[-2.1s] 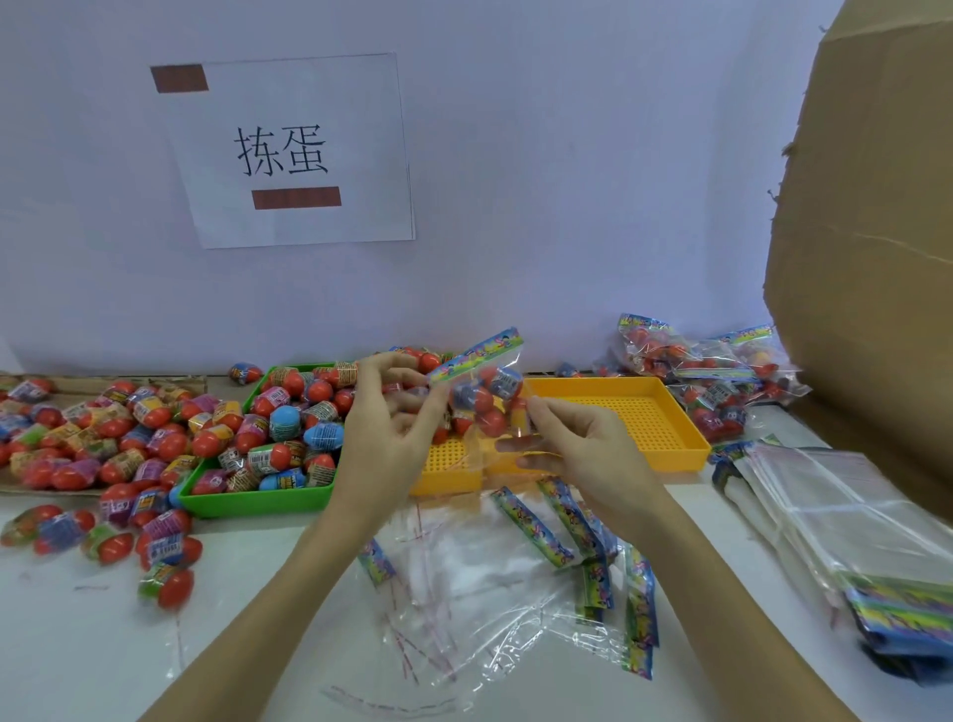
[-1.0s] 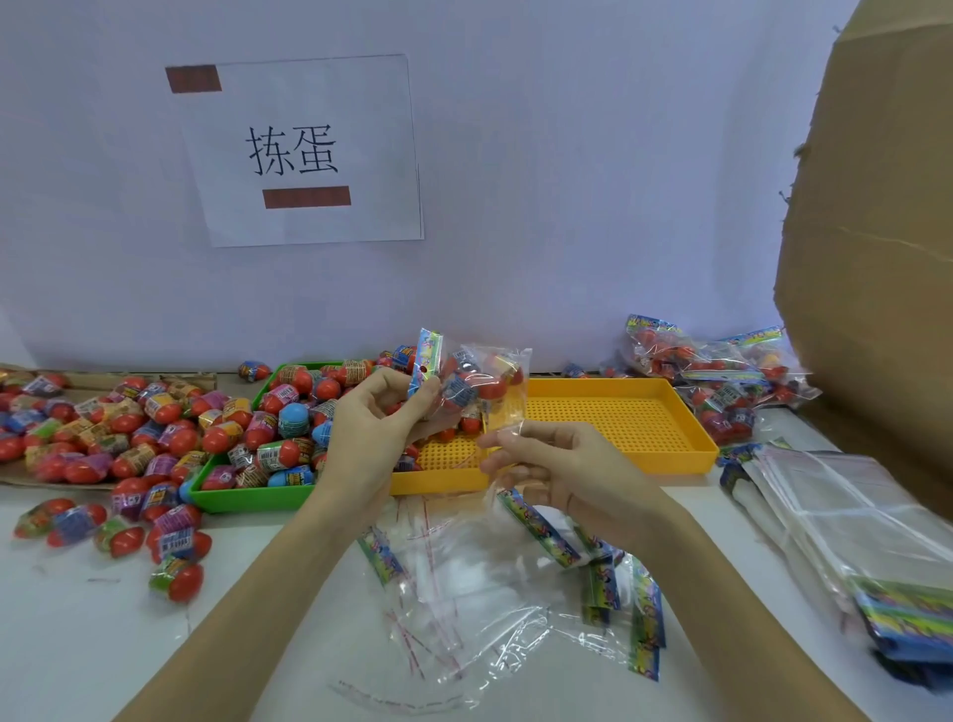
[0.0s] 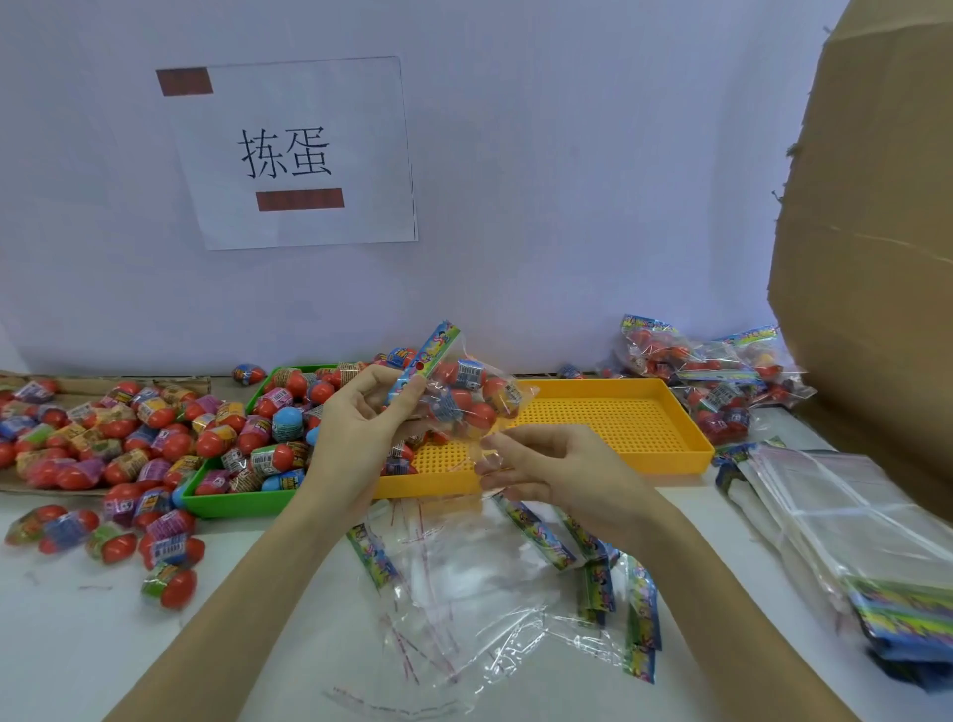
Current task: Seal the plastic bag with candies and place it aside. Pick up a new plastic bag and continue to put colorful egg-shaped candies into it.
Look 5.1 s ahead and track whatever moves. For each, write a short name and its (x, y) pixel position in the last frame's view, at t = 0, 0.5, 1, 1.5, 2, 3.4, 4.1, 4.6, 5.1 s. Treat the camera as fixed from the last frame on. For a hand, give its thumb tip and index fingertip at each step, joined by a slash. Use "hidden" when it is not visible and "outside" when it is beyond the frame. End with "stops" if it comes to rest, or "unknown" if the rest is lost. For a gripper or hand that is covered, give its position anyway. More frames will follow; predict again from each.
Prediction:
clear plastic bag of egg candies: (465, 395) (474, 394) (466, 387) (483, 388) (539, 396) (705, 405) stops
clear plastic bag with colorful header: hidden hidden hidden hidden hidden (493, 481) (475, 411) (455, 457) (493, 469)
left hand: (419, 379)/(421, 382) (433, 381)/(434, 385) (434, 359)/(447, 383) (461, 435)/(456, 396) (444, 393)/(459, 398) (510, 447)/(510, 484) (447, 398)/(460, 403) (500, 431)/(466, 461) (514, 451)/(487, 448)
right hand: (493, 432)/(481, 443) (485, 461)/(476, 447) (515, 412)/(506, 407) (532, 409)/(527, 411) (571, 404)/(562, 424) (515, 418)/(497, 422) (536, 405)/(523, 407) (505, 411)/(482, 396) (522, 412)/(496, 413)

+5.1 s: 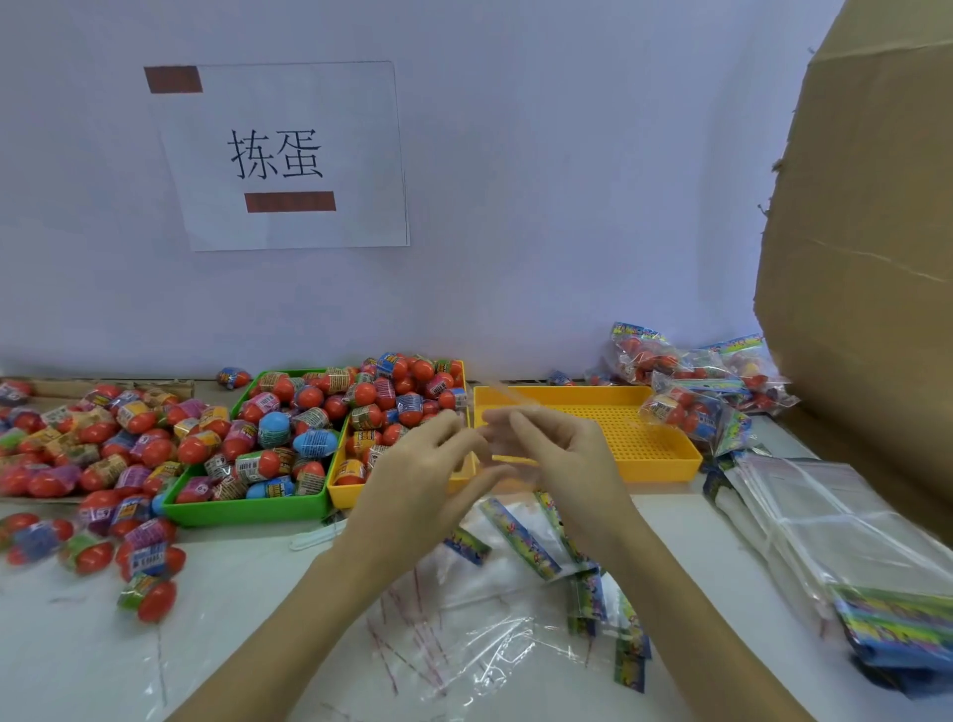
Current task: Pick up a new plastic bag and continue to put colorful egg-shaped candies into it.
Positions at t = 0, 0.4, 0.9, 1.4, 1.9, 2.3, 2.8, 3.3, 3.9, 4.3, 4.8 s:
clear plastic bag with colorful header: (484, 476) (466, 479) (471, 478) (480, 476) (448, 492) (455, 486) (446, 479) (460, 485) (395, 420) (393, 429) (430, 439)
left hand: (505, 458)/(478, 455) (477, 440)/(457, 416) (461, 433)/(470, 425) (480, 398)/(481, 429) (503, 464)/(479, 401) (507, 472)/(479, 399) (496, 481)/(465, 413) (507, 479)/(478, 442) (427, 407)/(400, 398) (406, 445)/(384, 434) (468, 436)/(433, 424)
right hand: (513, 419)/(487, 420) (522, 407)/(496, 412) (528, 394)/(522, 394) (509, 419)/(511, 416) (541, 430)/(505, 444) (491, 457)/(490, 456) (488, 442)/(475, 435) (483, 455)/(484, 462) (536, 408)/(511, 413) (491, 448)/(469, 458) (475, 442)/(478, 385)

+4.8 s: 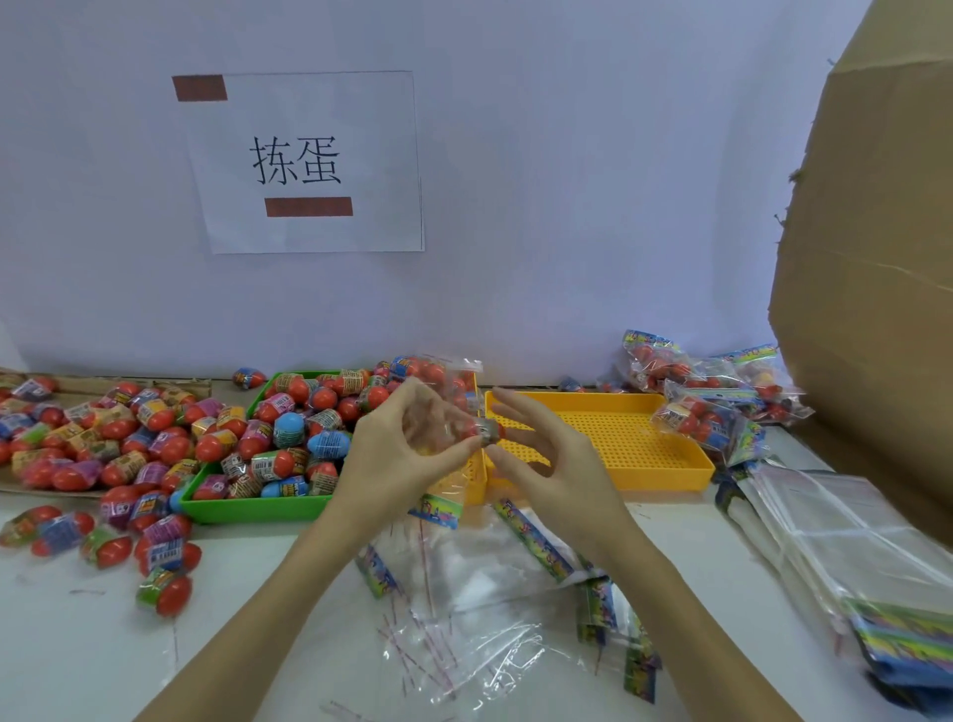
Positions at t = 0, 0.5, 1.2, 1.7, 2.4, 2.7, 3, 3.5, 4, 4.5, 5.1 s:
clear plastic bag with colorful header: (442, 442) (460, 469) (464, 490) (466, 502) (470, 500) (466, 507) (463, 504) (474, 508) (413, 429) (391, 412) (433, 466)
red egg candy with brownish wrapper: (481, 432) (559, 390) (499, 408) (486, 444) (484, 445) (468, 470) (465, 466) (467, 516) hidden hidden (406, 489)
left hand: (481, 440)/(446, 428) (512, 470)/(476, 431) (515, 457)/(465, 457) (514, 468)/(482, 433) (516, 457)/(495, 418) (496, 471)/(497, 425) (506, 472)/(500, 421) (499, 461)/(505, 427) (388, 395)/(397, 380) (371, 384)/(371, 366) (417, 399)/(417, 373)
right hand: (487, 447)/(491, 390) (550, 394)/(561, 374) (499, 430)/(493, 383) (486, 439)/(493, 424) (506, 419)/(487, 419) (473, 470)/(478, 472) (488, 450)/(493, 452) (498, 442)/(503, 444) (518, 427)/(506, 418) (459, 443)/(430, 421) (489, 393)/(497, 383)

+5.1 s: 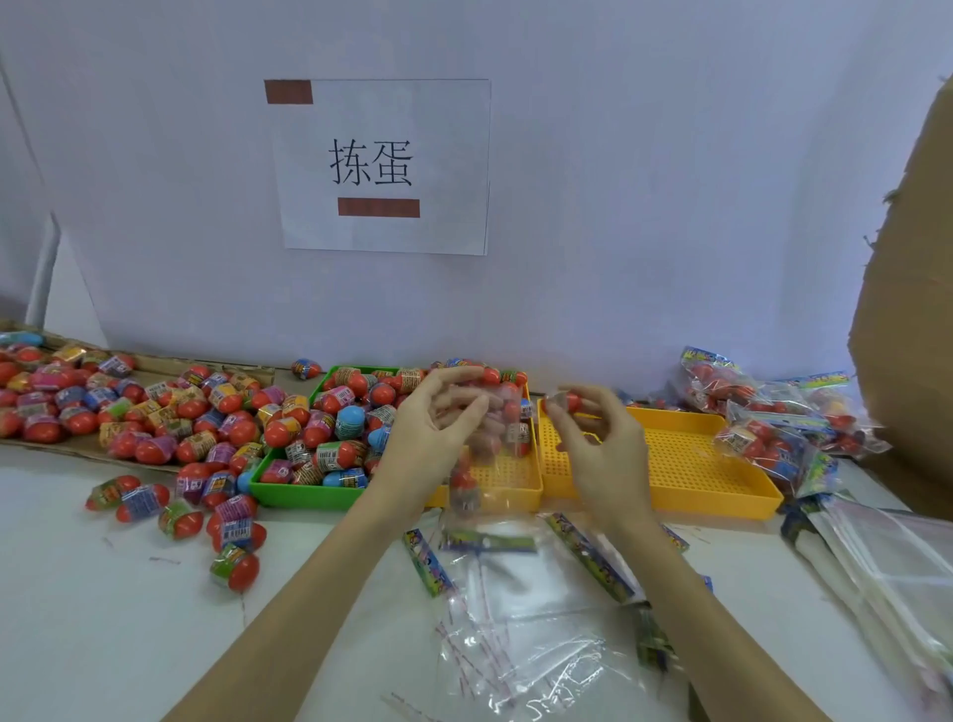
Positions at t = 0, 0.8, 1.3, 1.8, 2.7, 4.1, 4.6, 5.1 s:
clear plastic bag with colorful header: (491, 469) (502, 480) (511, 482) (513, 472) (514, 438) (516, 453) (526, 464) (535, 471)
red egg candy with brownish wrapper: (465, 490) (482, 498) (499, 503) (495, 499) (496, 443) (496, 451) (508, 458) (514, 462)
red egg candy with green and white wrapper: (564, 403) (517, 407) (523, 396) (517, 403) (570, 375) (535, 411) (538, 430) (549, 457)
left hand: (480, 401)/(481, 376) (490, 390)/(485, 378) (487, 402)/(497, 386) (476, 391)/(492, 387) (538, 457)/(528, 421) (547, 466)/(540, 454) (561, 483)/(561, 448) (567, 488)/(571, 462)
right hand: (550, 401)/(558, 391) (519, 420)/(522, 398) (526, 413)/(530, 383) (518, 418)/(521, 391) (563, 382)/(577, 366) (565, 403)/(547, 390) (547, 432)/(551, 416) (551, 426)/(542, 431)

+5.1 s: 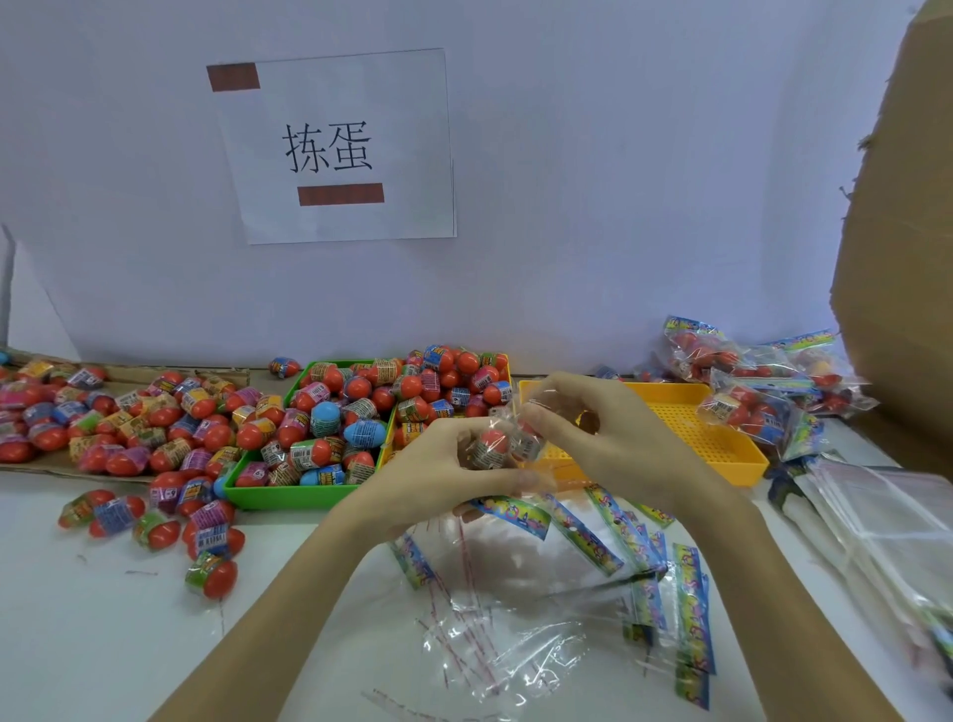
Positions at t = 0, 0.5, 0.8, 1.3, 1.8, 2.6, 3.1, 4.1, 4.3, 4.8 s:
clear plastic bag with colorful header: (511, 456) (510, 457) (512, 460) (491, 435) (420, 395) (471, 407) (497, 428) (496, 435) (495, 435) (488, 423)
red egg candy with brownish wrapper: (488, 448) (494, 448) (496, 451) (473, 432) (466, 430) (455, 426) (484, 443) (481, 450) (479, 448) hidden
red egg candy with blue wrapper: hidden hidden hidden hidden hidden (566, 355) (546, 346) (526, 397) (512, 409) (485, 420)
left hand: (543, 470)/(547, 444) (545, 468)/(548, 419) (540, 476)/(544, 420) (517, 439)/(513, 396) (435, 379)/(404, 362) (512, 423)/(472, 367) (530, 451)/(510, 375) (527, 462)/(517, 386) (527, 458)/(517, 387) (522, 418)/(511, 390)
right hand: (524, 409)/(516, 414) (526, 406)/(519, 428) (521, 407)/(519, 432) (554, 353)/(530, 363) (433, 483)/(417, 472) (560, 348)/(564, 337) (543, 358)/(543, 332) (530, 398)/(518, 382) (527, 388)/(525, 378) (527, 375)/(498, 388)

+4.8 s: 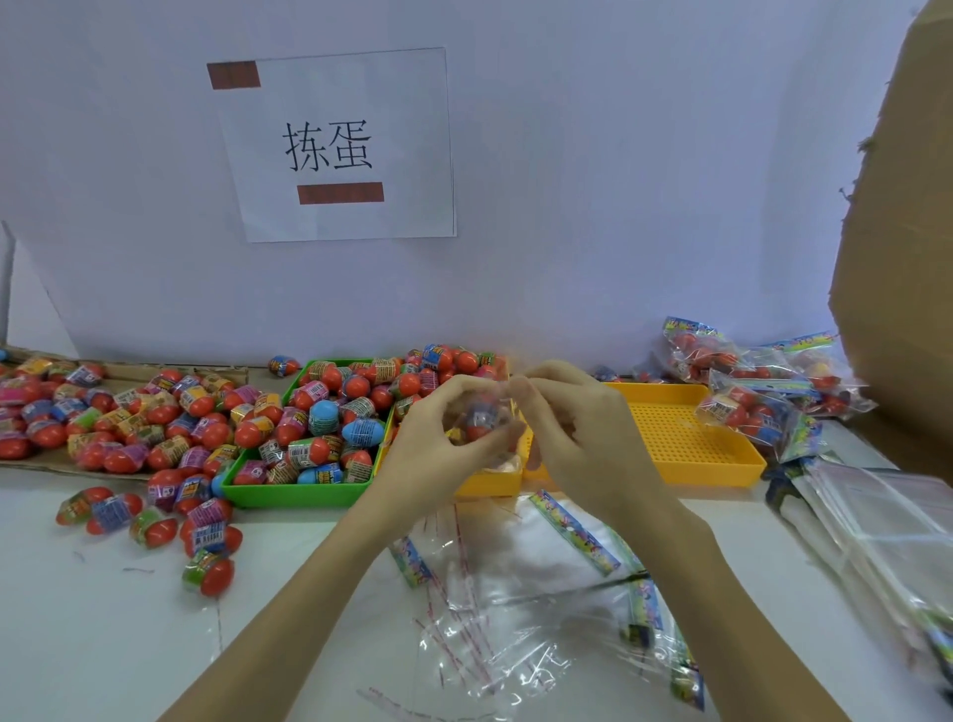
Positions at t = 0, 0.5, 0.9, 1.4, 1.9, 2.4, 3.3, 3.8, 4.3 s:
clear plastic bag with colorful header: (485, 423) (387, 389) (384, 388) (399, 384) (456, 409) (471, 426) (479, 424) (486, 426) (489, 425)
red egg candy with blue wrapper: (482, 420) (347, 381) (352, 378) (374, 379) (436, 407) (464, 423) (464, 419) (463, 432) hidden
red egg candy with green wrapper: hidden hidden hidden hidden (534, 341) (504, 364) (499, 403) (505, 412) (512, 406)
left hand: (519, 417)/(509, 390) (372, 351)/(369, 358) (380, 348)/(376, 350) (404, 346)/(379, 330) (489, 399)/(466, 358) (512, 423)/(487, 366) (512, 429)/(498, 389) (514, 448)/(496, 376) (496, 395)/(506, 381)
right hand: (525, 375)/(496, 387) (413, 480)/(410, 464) (414, 464)/(423, 451) (430, 462)/(430, 435) (528, 353)/(544, 324) (507, 381)/(508, 337) (504, 399)/(508, 383) (486, 417)/(485, 408) (525, 364)/(521, 346)

